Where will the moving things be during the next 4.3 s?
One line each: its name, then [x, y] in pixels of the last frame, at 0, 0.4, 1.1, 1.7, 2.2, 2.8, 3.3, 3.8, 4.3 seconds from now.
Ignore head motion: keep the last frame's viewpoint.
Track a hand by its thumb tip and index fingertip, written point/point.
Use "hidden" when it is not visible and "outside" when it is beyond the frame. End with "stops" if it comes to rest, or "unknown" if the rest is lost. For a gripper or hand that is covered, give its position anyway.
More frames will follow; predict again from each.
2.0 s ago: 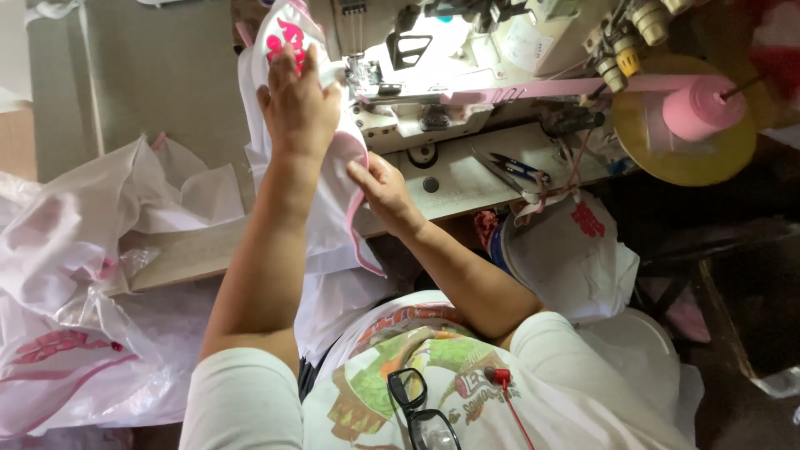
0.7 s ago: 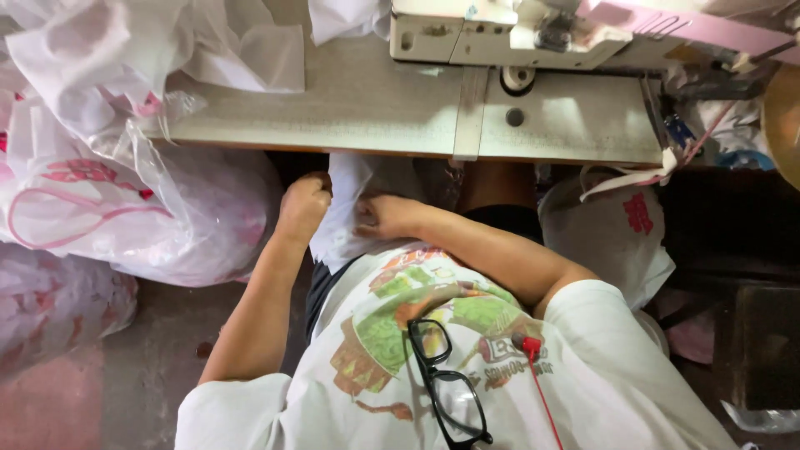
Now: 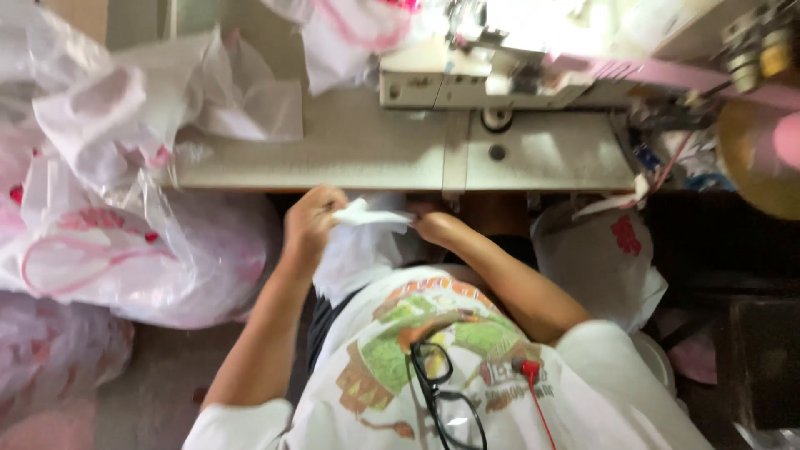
white Hello Kitty fabric panel: [369, 231] [393, 105] [393, 109] [415, 76] [372, 69] [381, 52] [376, 44] [404, 35] [389, 1]
left hand: [345, 213]/[345, 211] [360, 77]/[369, 53] [443, 79]/[451, 42] [400, 158]/[397, 147] [430, 68]/[439, 47] [427, 3]/outside [445, 70]/[446, 31] [411, 139]/[407, 136] [450, 45]/[443, 38]
right hand: [407, 222]/[409, 218] [460, 60]/[460, 73] [428, 112]/[427, 111] [453, 111]/[449, 122] [433, 91]/[430, 95] [419, 112]/[416, 114] [420, 123]/[420, 125] [455, 99]/[449, 109] [438, 84]/[436, 93]

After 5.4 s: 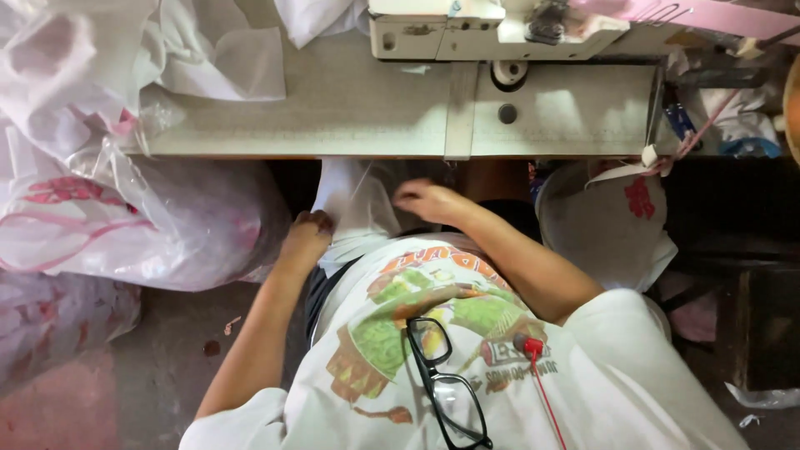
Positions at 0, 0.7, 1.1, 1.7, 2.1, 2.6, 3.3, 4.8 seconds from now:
white Hello Kitty fabric panel: [356, 210] [348, 154] [346, 93] [343, 100] [364, 101] [400, 111] [396, 35] [384, 13]
left hand: [323, 235]/[328, 225] [246, 160]/[247, 157] [435, 43]/outside [455, 32]/outside [458, 11]/outside [450, 18]/outside [405, 12]/outside outside
right hand: [394, 206]/[392, 203] [464, 129]/[454, 117] [452, 54]/[458, 73] [438, 65]/[431, 72] [442, 47]/[436, 50] [453, 53]/[452, 74] [435, 40]/[444, 44] [419, 72]/[414, 66]

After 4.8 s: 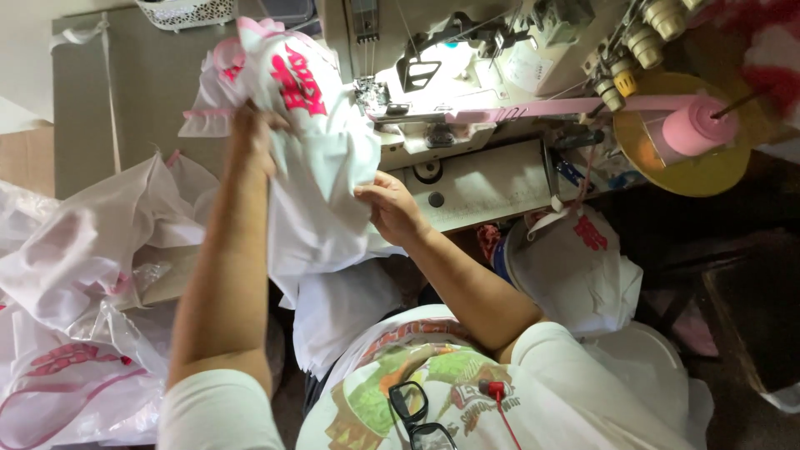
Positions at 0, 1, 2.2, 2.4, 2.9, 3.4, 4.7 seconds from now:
white Hello Kitty fabric panel: [319, 156] [305, 144] [328, 158] [314, 113] [290, 98] [300, 161] [273, 82]
white Hello Kitty fabric panel: hidden hidden [340, 306] [340, 306] [340, 306] [340, 306] [307, 223]
left hand: [276, 121]/[272, 88] [368, 152]/[370, 127] [286, 188]/[295, 179] [278, 100]/[278, 88] [351, 134]/[339, 101] [308, 173]/[307, 157] [366, 177]/[365, 147]
right hand: [354, 189]/[350, 186] [360, 177]/[360, 176] [398, 183]/[398, 188] [372, 168]/[368, 168] [373, 158]/[373, 170] [387, 256]/[396, 265] [399, 155]/[405, 162]

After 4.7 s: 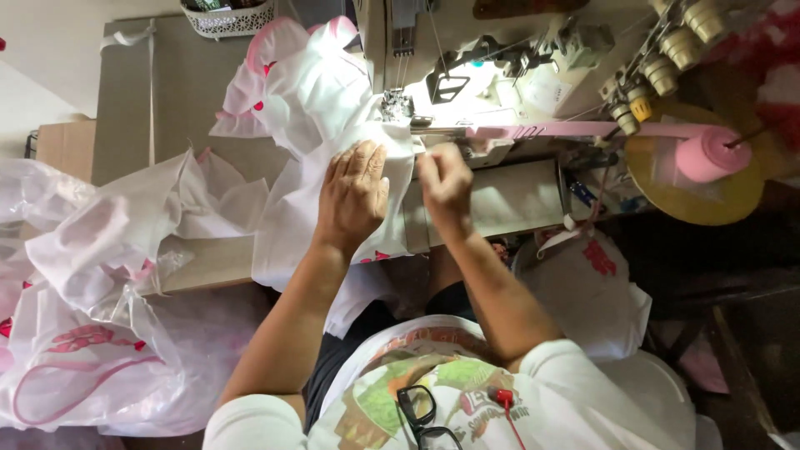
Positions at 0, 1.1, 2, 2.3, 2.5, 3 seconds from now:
white Hello Kitty fabric panel: [328, 212] [353, 209] [325, 194] [319, 190] [322, 185] [326, 160]
left hand: [384, 176]/[385, 147] [395, 168]/[400, 150] [351, 133]/[336, 105] [379, 157]/[376, 132] [376, 141]/[367, 109] [390, 164]/[397, 144]
right hand: [417, 158]/[422, 165] [395, 221]/[398, 220] [381, 171]/[388, 171] [382, 171]/[383, 173] [391, 167]/[388, 172] [376, 186]/[378, 189]

